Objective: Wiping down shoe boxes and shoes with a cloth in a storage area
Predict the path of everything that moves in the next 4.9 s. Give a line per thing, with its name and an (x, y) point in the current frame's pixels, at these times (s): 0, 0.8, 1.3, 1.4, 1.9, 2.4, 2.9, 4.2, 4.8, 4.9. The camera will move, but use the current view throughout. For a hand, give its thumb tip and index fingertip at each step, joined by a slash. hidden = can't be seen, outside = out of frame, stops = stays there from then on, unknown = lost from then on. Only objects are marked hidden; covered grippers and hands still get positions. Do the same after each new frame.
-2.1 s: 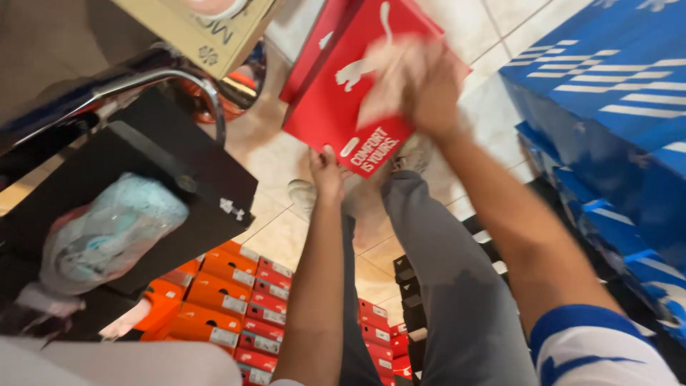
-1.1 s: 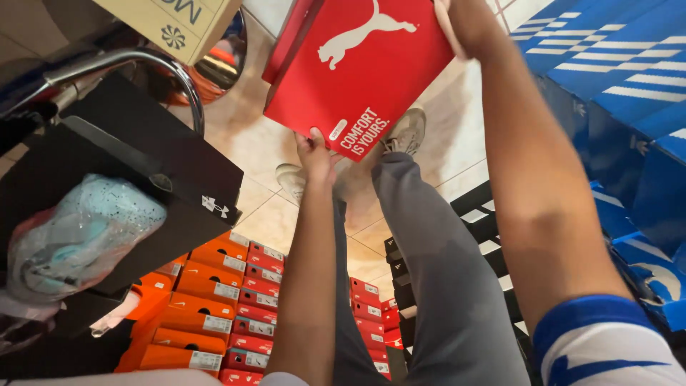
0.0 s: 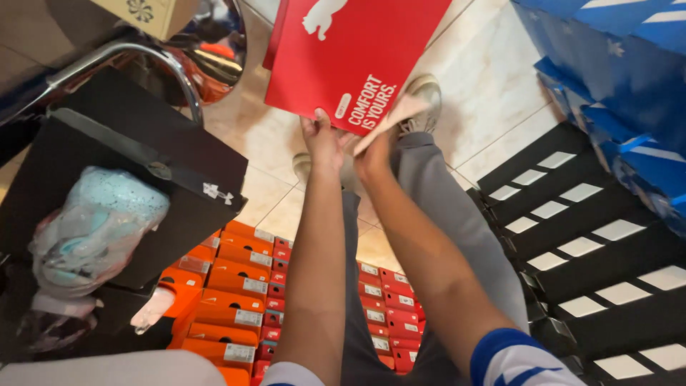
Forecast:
pale pink cloth: (390, 120) (281, 122) (306, 116) (348, 134) (311, 160) (330, 107) outside hidden hidden (429, 125)
red Puma shoe box: (352, 48) (360, 48) (372, 50) (370, 52) (374, 46) (352, 41) (359, 44) (356, 57) (366, 57) (381, 68)
left hand: (317, 103)/(313, 99) (303, 131)/(284, 135) (308, 112)/(298, 102) (351, 132)/(343, 121) (334, 180)/(301, 157) (302, 138)/(246, 94) (314, 158)/(285, 102) (317, 154)/(289, 97) (348, 163)/(322, 108) (378, 160)/(360, 108)
right hand: (391, 95)/(383, 88) (414, 102)/(422, 104) (406, 66)/(427, 48) (405, 67)/(426, 50) (369, 189)/(394, 97) (334, 80)/(338, 61) (355, 17)/outside (321, 89)/(309, 60) (367, 99)/(354, 65) (432, 105)/(428, 102)

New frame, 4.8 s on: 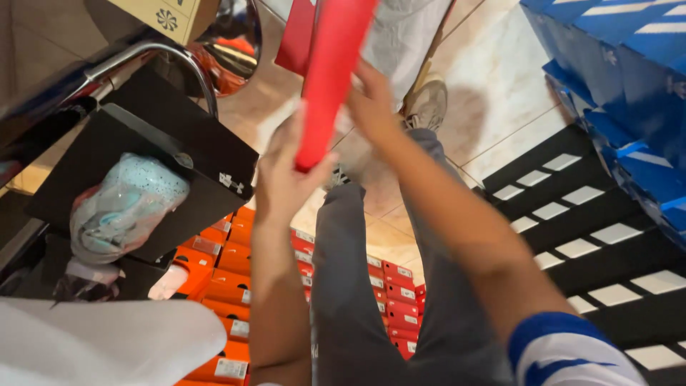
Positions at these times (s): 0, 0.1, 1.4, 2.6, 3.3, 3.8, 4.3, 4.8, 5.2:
pale pink cloth: hidden (425, 124) outside outside outside outside outside (391, 331) (384, 301)
red Puma shoe box: (359, 59) (374, 69) (452, 369) outside outside outside outside (434, 340) (424, 319)
left hand: (335, 158)/(309, 108) (364, 157)/(346, 108) outside/(358, 338) outside outside outside outside (439, 349)/(449, 337) (436, 327)/(443, 315)
right hand: (361, 98)/(349, 65) (428, 104)/(425, 101) outside/(434, 385) outside outside outside outside (395, 332)/(393, 332) (385, 306)/(384, 305)

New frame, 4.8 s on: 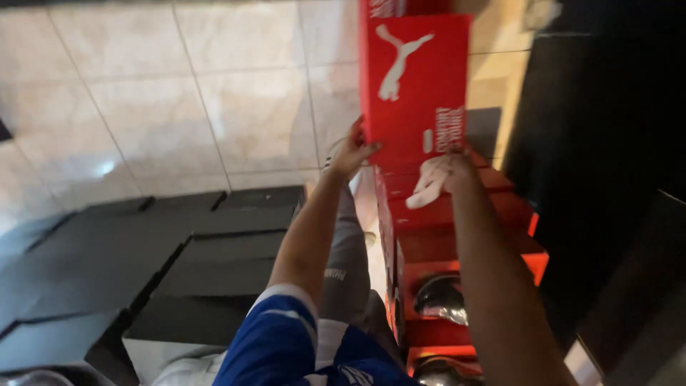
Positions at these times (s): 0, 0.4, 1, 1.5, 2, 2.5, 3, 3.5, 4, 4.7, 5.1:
pale pink cloth: (431, 180) (428, 153) (428, 140) (418, 132) (423, 165) (365, 350) outside outside outside (441, 368) (410, 348)
red Puma shoe box: (415, 88) (416, 80) (418, 86) (419, 88) (398, 88) stops
left hand: (379, 147)/(363, 116) (383, 111)/(367, 91) (386, 94)/(367, 77) (386, 95)/(369, 79) (356, 111)/(357, 100) (359, 340)/(370, 335) outside outside outside (407, 362)/(426, 333) (407, 317)/(410, 286)
right hand: (450, 146)/(452, 148) (448, 128)/(447, 132) (458, 112)/(448, 109) (460, 109)/(446, 116) (448, 137)/(446, 143) (354, 381)/(381, 355) outside outside outside outside/(455, 379) outside/(422, 352)

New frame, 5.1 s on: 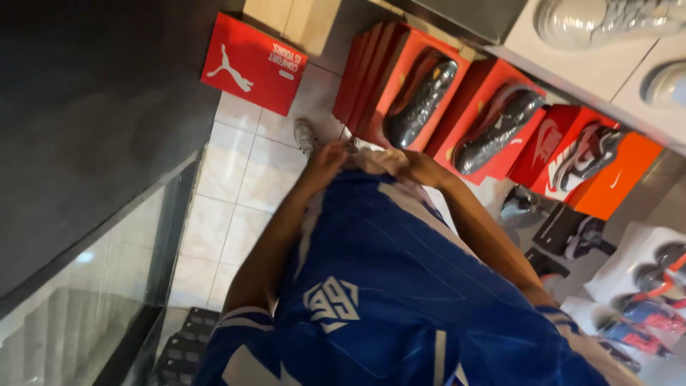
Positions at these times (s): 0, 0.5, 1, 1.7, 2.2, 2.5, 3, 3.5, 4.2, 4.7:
pale pink cloth: (375, 161) (343, 151) (273, 183) (241, 226) (226, 267) (237, 247) (293, 204) (243, 223) (248, 218) (236, 210)
red Puma shoe box: (254, 64) (254, 64) (254, 64) (195, 171) (174, 224) (195, 204) (184, 254) stops
red Puma shoe box: hidden hidden hidden (143, 222) (143, 222) (143, 222) (143, 222) (191, 199) (199, 182) (199, 159)
left hand: (347, 153)/(343, 142) (306, 136)/(302, 128) (213, 132)/(205, 107) (130, 134)/(103, 105) (112, 200)/(91, 176) (130, 172)/(121, 143) (88, 102)/(110, 91) (149, 112)/(162, 101) (194, 95)/(172, 57) (177, 153)/(174, 143)
right hand: (394, 170)/(394, 155) (356, 163)/(344, 153) (284, 176)/(284, 178) (231, 219)/(241, 201) (215, 256)/(226, 239) (235, 231)/(243, 223) (281, 201)/(289, 192) (236, 206)/(236, 210) (245, 206)/(246, 208) unknown

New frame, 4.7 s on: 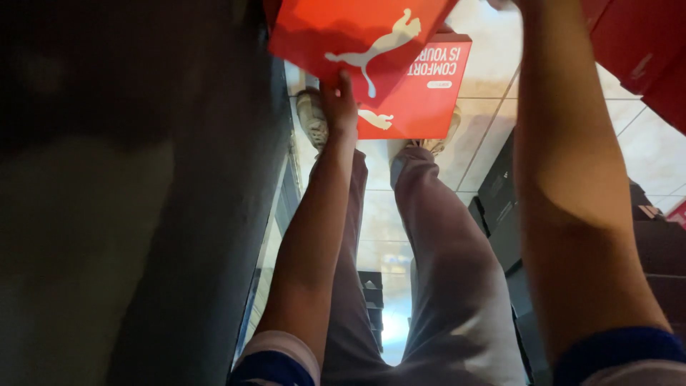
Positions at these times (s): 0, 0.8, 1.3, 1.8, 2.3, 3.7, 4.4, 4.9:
pale pink cloth: (428, 92) (397, 86) (384, 81) (458, 83) (460, 128) (371, 71) (339, 47) (437, 115)
red Puma shoe box: (407, 94) (407, 94) (407, 94) (407, 94) (400, 124) (271, 1) outside outside
red Puma shoe box: (359, 34) (333, 44) (308, 41) (323, 58) (323, 58) hidden hidden hidden
left hand: (345, 74)/(338, 70) (301, 47)/(241, 17) (285, 34)/outside (272, 82)/(235, 68) (333, 118)/(325, 107) (246, 36)/outside (197, 7)/outside (402, 80)/(398, 62)

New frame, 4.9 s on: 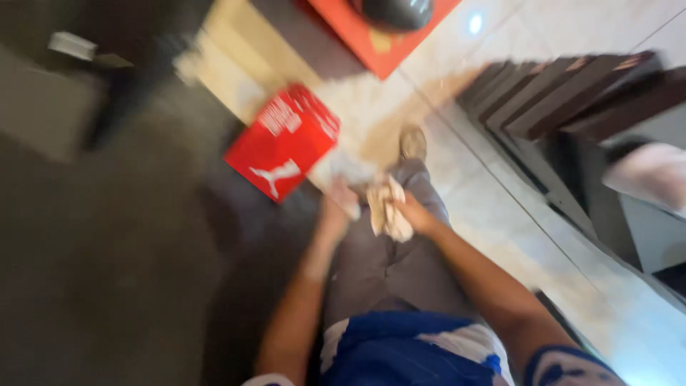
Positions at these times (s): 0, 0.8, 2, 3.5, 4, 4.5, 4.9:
pale pink cloth: (389, 208) (613, 194) outside outside outside outside outside
left hand: (349, 193)/(341, 181) (482, 107)/(469, 75) outside outside outside outside outside
right hand: (382, 200)/(382, 202) (601, 193)/(598, 189) outside outside outside outside outside

